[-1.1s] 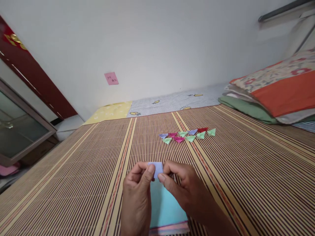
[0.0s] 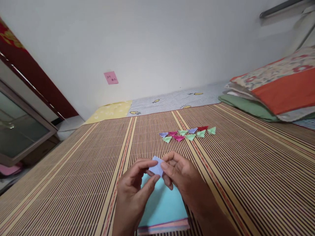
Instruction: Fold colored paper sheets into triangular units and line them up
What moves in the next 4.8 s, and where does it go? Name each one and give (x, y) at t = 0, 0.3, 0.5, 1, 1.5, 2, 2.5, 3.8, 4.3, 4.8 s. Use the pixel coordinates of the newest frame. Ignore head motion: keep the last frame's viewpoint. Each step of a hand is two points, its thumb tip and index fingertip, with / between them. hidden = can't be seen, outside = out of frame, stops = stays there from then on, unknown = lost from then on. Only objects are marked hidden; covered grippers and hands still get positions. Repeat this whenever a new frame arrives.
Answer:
left hand: (159, 174)/(158, 165) (155, 175)/(152, 168) (154, 174)/(152, 172) (154, 172)/(153, 172) (151, 166)/(152, 174) (152, 166)/(150, 168) (153, 165)/(152, 169) (156, 165)/(157, 169) (156, 166)/(157, 169) (164, 170)/(164, 179)
right hand: (160, 161)/(163, 167) (159, 174)/(157, 169) (159, 174)/(159, 169) (159, 173)/(159, 171) (159, 170)/(161, 174) (158, 165)/(161, 169) (158, 165)/(161, 169) (165, 161)/(165, 169) (163, 166)/(162, 173) (166, 167)/(166, 176)

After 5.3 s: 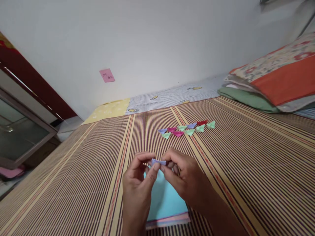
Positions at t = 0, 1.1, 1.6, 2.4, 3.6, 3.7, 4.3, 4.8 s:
left hand: (158, 162)/(156, 161) (156, 163)/(154, 163) (157, 160)/(154, 166) (157, 162)/(154, 163) (158, 160)/(154, 164) (159, 161)/(156, 165) (155, 161)/(158, 171) (150, 158)/(155, 159)
right hand: (162, 166)/(163, 172) (160, 162)/(159, 166) (161, 161)/(163, 166) (161, 162)/(161, 167) (159, 159)/(161, 165) (159, 159)/(162, 165) (160, 159)/(163, 171) (162, 158)/(163, 168)

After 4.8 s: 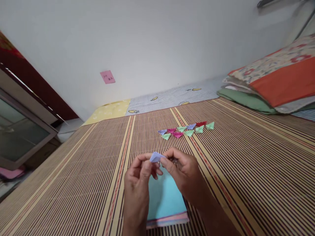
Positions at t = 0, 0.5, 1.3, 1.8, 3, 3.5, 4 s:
lavender folded paper unit: (156, 157) (159, 164) (164, 171) (161, 167) (165, 173) (162, 167) (163, 168)
left hand: (150, 158)/(155, 160) (157, 166)/(156, 167) (161, 165)/(162, 171) (158, 163)/(158, 169) (174, 171)/(173, 169) (160, 160)/(157, 161) (158, 163)/(160, 167)
right hand: (161, 158)/(162, 168) (162, 166)/(158, 166) (166, 160)/(165, 170) (170, 154)/(168, 164) (171, 166)/(165, 171) (166, 172)/(168, 174) (169, 165)/(170, 172)

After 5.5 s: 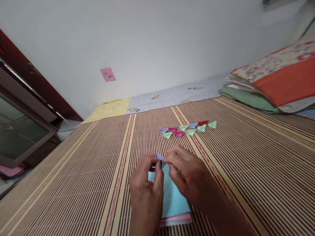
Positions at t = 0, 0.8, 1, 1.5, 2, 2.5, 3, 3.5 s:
lavender folded paper unit: (160, 161) (166, 157) (168, 157) (166, 159) (164, 160) (165, 163) stops
left hand: (157, 163)/(162, 163) (163, 163)/(170, 163) (164, 162)/(170, 159) (160, 162)/(165, 155) (158, 160)/(162, 154) (160, 160)/(165, 157) (163, 160)/(164, 156) (156, 160)/(158, 158)
right hand: (172, 163)/(163, 167) (174, 159)/(172, 167) (176, 158)/(172, 165) (177, 159)/(171, 164) (176, 159)/(168, 164) (173, 160)/(168, 167) (170, 161)/(169, 167) (169, 166)/(164, 164)

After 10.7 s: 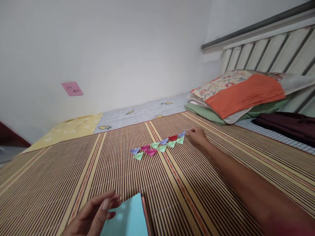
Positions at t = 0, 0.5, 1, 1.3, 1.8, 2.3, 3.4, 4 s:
light blue paper sheet: hidden outside outside outside (124, 203) (129, 207) (127, 201) (107, 197)
right hand: (186, 129)/(188, 127) (152, 215)/(147, 210) outside outside (141, 177)/(150, 185) (142, 179)/(144, 181) (136, 185)/(133, 169) (138, 211)/(116, 202)

